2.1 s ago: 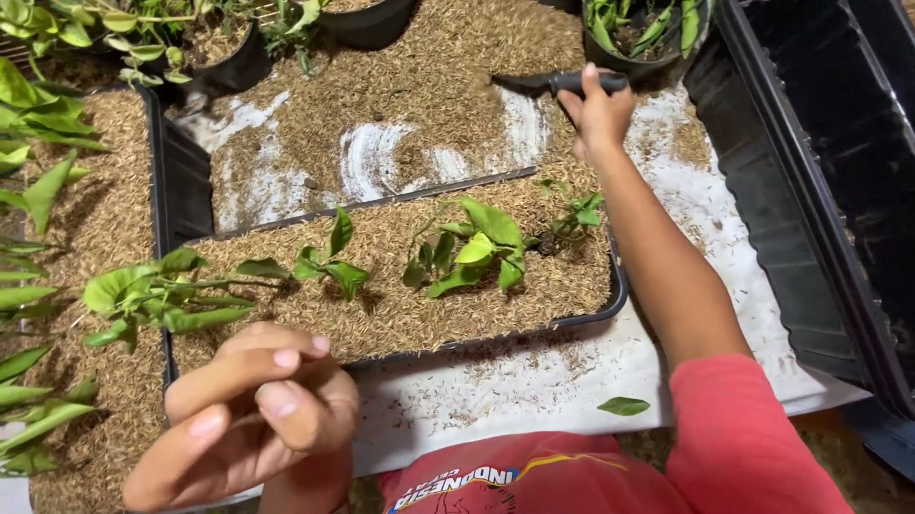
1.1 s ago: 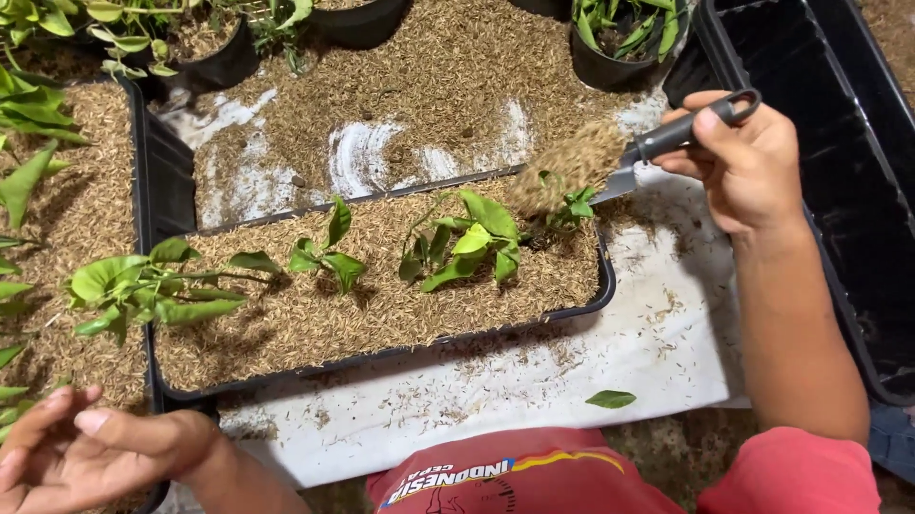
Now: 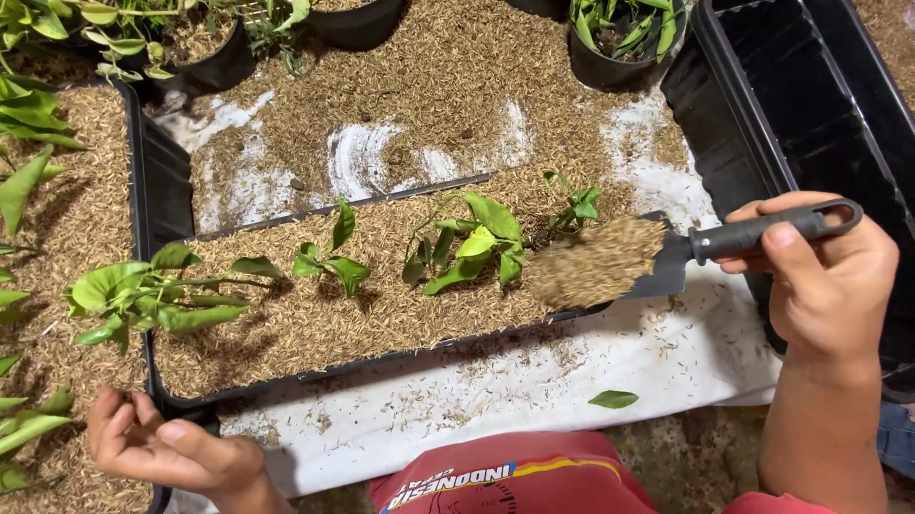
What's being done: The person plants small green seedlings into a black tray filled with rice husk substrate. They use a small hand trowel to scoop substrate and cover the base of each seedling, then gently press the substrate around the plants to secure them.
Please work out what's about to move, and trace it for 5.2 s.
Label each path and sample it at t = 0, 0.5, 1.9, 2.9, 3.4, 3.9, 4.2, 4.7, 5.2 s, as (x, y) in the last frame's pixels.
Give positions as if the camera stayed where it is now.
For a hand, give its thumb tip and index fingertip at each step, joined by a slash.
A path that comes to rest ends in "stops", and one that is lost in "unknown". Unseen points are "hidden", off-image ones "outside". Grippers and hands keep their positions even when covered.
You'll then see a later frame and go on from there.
black hand trowel: (679, 250) hidden (485, 172) (620, 91) (577, 128) (579, 115) (589, 90) (669, 153) (748, 232)
left hand: (162, 425)/(135, 414) (218, 445)/(175, 439) (194, 415)/(209, 396) (194, 410)/(205, 390) (193, 412)/(197, 379) (192, 413)/(197, 385) (192, 414)/(198, 384) (193, 411)/(198, 389) (178, 418)/(210, 425)

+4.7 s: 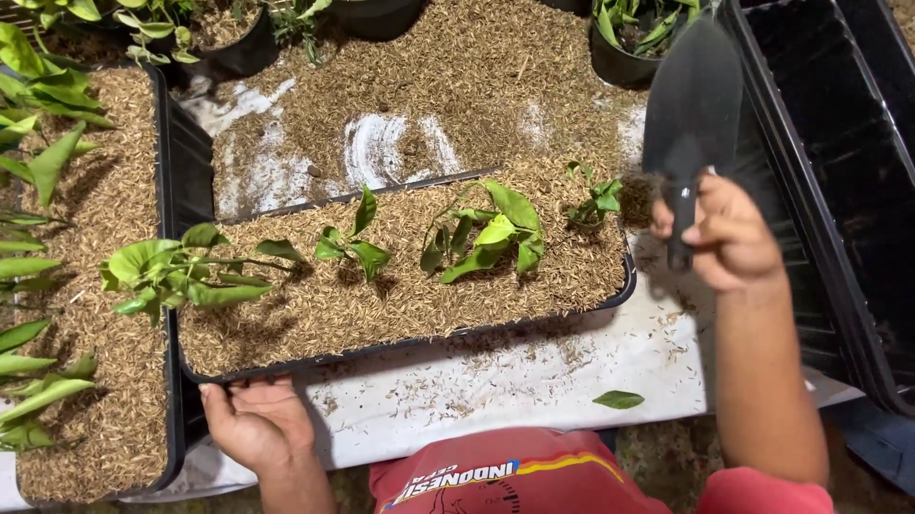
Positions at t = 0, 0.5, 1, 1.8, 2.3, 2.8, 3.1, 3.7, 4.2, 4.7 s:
black hand trowel: (688, 150) (764, 231) (720, 260) (643, 81) (610, 59) (620, 75) (662, 72) (763, 198) (607, 230) (604, 138)
left hand: (208, 386)/(213, 365) (193, 392)/(223, 400) (194, 393)/(220, 396) (194, 390)/(207, 394) (194, 389)/(206, 389) (194, 388)/(205, 377) (197, 388)/(201, 367) (193, 389)/(207, 375) (193, 389)/(216, 388) (193, 391)/(208, 384)
right hand: (692, 230)/(681, 182) (737, 243)/(774, 206) (660, 253)/(657, 234) (593, 122)/(584, 99) (588, 88)/(593, 86) (607, 94)/(619, 97) (641, 92)/(644, 85) (699, 208)/(703, 185) (591, 227)/(585, 220) (600, 147)/(615, 121)

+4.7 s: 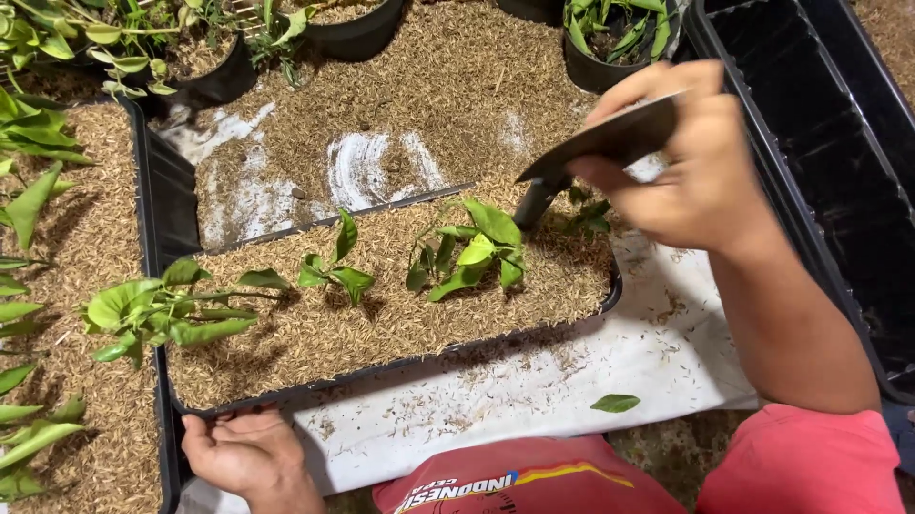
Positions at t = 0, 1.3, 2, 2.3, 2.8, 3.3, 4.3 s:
black hand trowel: (579, 154) (588, 44) (772, 175) (766, 265) (738, 227) (500, 154) (493, 106)
left hand: (187, 423)/(202, 415) (191, 421)/(193, 408) (195, 420)/(194, 413) (177, 427)/(189, 406) (178, 429)/(199, 410) (186, 420)/(171, 402) (186, 421)/(178, 405)
right hand: (575, 162)/(588, 138) (576, 63)/(574, 61) (749, 174)/(797, 176) (713, 259)/(717, 250) (667, 237)/(685, 211) (533, 159)/(529, 152) (521, 113)/(527, 105)

